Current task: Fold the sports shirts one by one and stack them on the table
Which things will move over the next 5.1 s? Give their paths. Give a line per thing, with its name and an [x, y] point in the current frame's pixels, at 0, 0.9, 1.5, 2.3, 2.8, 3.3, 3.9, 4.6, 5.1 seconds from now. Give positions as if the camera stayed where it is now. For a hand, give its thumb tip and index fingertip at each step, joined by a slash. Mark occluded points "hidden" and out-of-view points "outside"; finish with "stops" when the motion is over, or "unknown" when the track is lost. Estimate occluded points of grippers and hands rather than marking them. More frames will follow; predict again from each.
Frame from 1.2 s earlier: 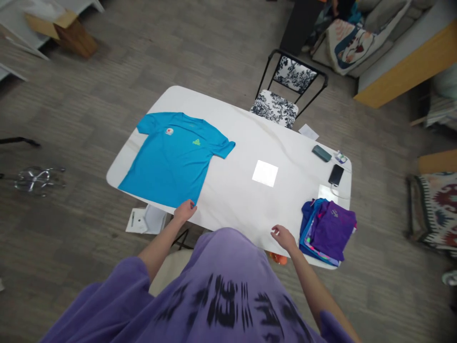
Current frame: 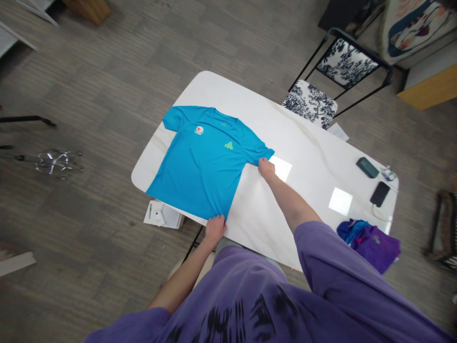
turquoise sports shirt: [206, 164] [292, 205] [311, 215] [298, 204] [295, 202] [298, 203] [319, 212] [317, 213] [323, 223]
left hand: [225, 223]/[224, 222] [320, 267]/[318, 266] [302, 232]/[298, 231] [260, 156]/[257, 152] [258, 156]/[256, 153] [260, 157]/[257, 154] [323, 160]/[317, 157] [322, 196]/[321, 191] [360, 215]/[361, 214]
right hand: [262, 165]/[261, 162] [354, 210]/[350, 208] [336, 249]/[333, 246] [252, 231]/[253, 231] [259, 233]/[256, 230] [259, 236]/[256, 233] [302, 262]/[299, 258] [304, 256]/[303, 253] [335, 281]/[332, 279]

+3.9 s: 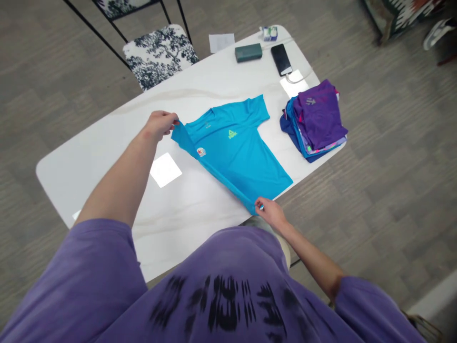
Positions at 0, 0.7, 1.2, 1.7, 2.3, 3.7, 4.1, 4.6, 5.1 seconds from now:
turquoise sports shirt: [234, 155] [248, 147] [257, 149] [261, 150] [236, 155] [245, 165] [245, 173] [241, 184] [224, 150]
left hand: [178, 119]/[175, 121] [234, 133]/[229, 129] [273, 106]/[275, 104] [277, 103]/[273, 100] [214, 143]/[211, 137] [268, 217]/[268, 212] [268, 224]/[268, 221] [249, 232]/[249, 226] [203, 138]/[198, 136]
right hand: [258, 207]/[256, 206] [269, 189]/[269, 186] [305, 175]/[305, 174] [307, 178]/[305, 176] [269, 203]/[269, 198] [290, 198]/[285, 197] [289, 207]/[286, 205] [287, 199]/[283, 197] [224, 123]/[222, 120]

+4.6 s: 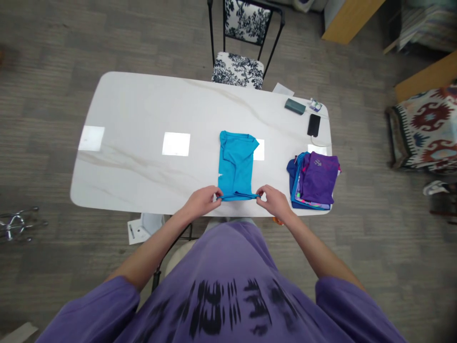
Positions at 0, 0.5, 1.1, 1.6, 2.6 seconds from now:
turquoise sports shirt: [236, 168] [238, 146] [239, 146] [242, 148] [346, 214]
left hand: [219, 200]/[222, 197] [230, 131]/[228, 128] [229, 131]/[223, 126] [232, 136]/[228, 134] [329, 209]/[321, 202]
right hand: [259, 198]/[257, 196] [250, 132]/[251, 130] [251, 134]/[257, 130] [256, 139]/[256, 136] [373, 222]/[370, 216]

